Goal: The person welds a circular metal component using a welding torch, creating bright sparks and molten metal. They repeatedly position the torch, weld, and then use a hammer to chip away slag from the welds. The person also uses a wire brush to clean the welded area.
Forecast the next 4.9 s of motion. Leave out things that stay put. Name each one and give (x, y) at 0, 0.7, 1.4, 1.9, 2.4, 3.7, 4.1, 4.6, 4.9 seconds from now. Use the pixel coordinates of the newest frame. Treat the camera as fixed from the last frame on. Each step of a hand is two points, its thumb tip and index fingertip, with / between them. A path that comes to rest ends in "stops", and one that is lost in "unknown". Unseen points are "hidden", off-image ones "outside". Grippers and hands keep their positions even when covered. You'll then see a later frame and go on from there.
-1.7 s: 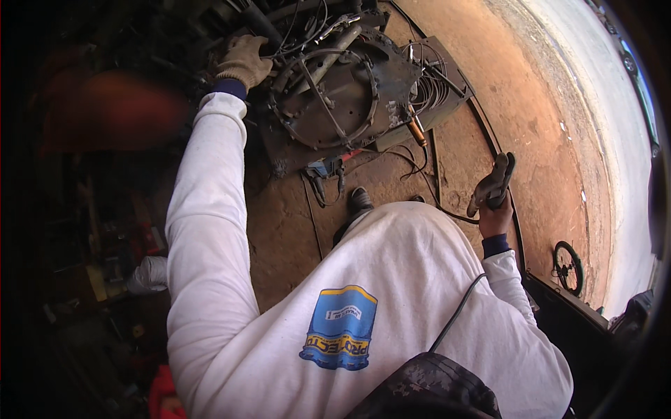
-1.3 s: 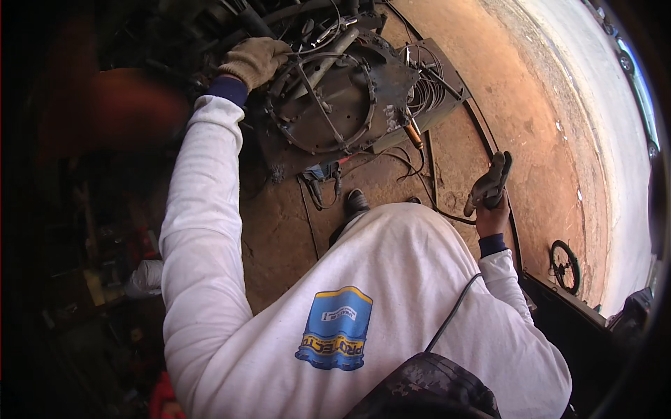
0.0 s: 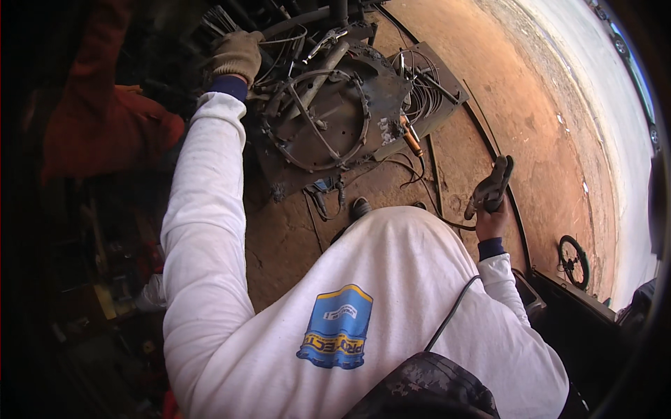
black welding electrode holder with rod: (493, 185) (505, 189) (505, 187) (507, 185) (497, 207) (470, 232) (464, 248) (465, 246) (468, 238)
thin wire rings: (275, 50) (280, 48) (288, 39) stops
left hand: (253, 40)/(256, 36) (251, 36)/(245, 34) (237, 65)/(237, 59) (302, 68)/(301, 63) (312, 79)/(311, 81) (330, 58)/(329, 72) (325, 75)/(330, 76) (329, 76)/(325, 75) (327, 82)/(321, 81)
right hand: (480, 199)/(488, 189) (488, 203)/(497, 193) (489, 202)/(495, 193) (489, 202)/(495, 191) (478, 216)/(485, 209) (446, 235)/(455, 231) (445, 246)/(454, 242) (445, 244)/(455, 239) (446, 237)/(456, 230)

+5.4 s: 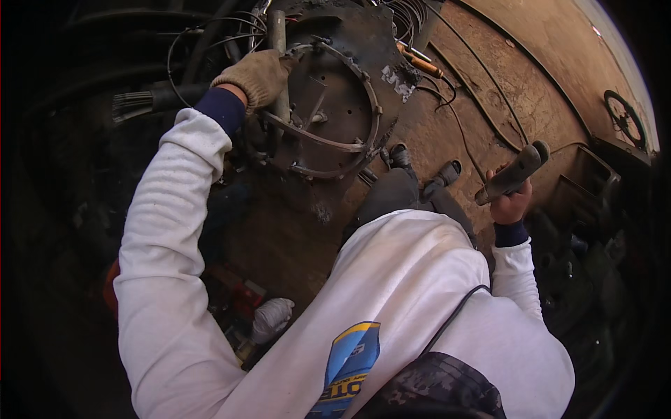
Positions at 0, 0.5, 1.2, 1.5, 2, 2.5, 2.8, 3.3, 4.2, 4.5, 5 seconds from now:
black welding electrode holder with rod: (514, 173) (469, 180) (445, 161) (442, 158) (441, 157) (440, 158) (451, 164) (441, 160) (443, 162) (446, 160) (438, 158)
left hand: (292, 61)/(277, 65) (294, 55)/(283, 61) (288, 61)/(284, 63) (279, 65)/(286, 62) (293, 65)/(282, 64) (283, 73)/(281, 71) (285, 70)/(282, 66) (297, 56)/(283, 60) (288, 64)/(285, 60) (292, 58)/(284, 59) (291, 55)/(283, 59)
right hand: (490, 173)/(501, 167) (453, 190)/(462, 177) (436, 178)/(444, 160) (433, 175)/(442, 157) (434, 175)/(441, 158) (434, 178)/(441, 161) (436, 176)/(446, 160) (434, 176)/(443, 159) stops

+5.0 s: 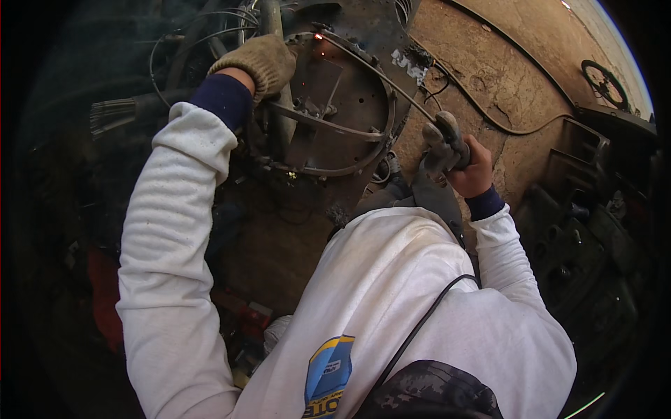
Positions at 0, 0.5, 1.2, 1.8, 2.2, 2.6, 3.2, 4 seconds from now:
black welding electrode holder with rod: (446, 142) (444, 143) (443, 145) (441, 144) (451, 148) (464, 143) (447, 145) (438, 146)
left hand: (284, 52)/(274, 59) (265, 79)/(267, 74) (287, 55)/(274, 57) (280, 57)/(273, 61) (278, 73)/(268, 69) (292, 52)/(277, 53) (292, 48)/(274, 58) (287, 57)/(272, 63)

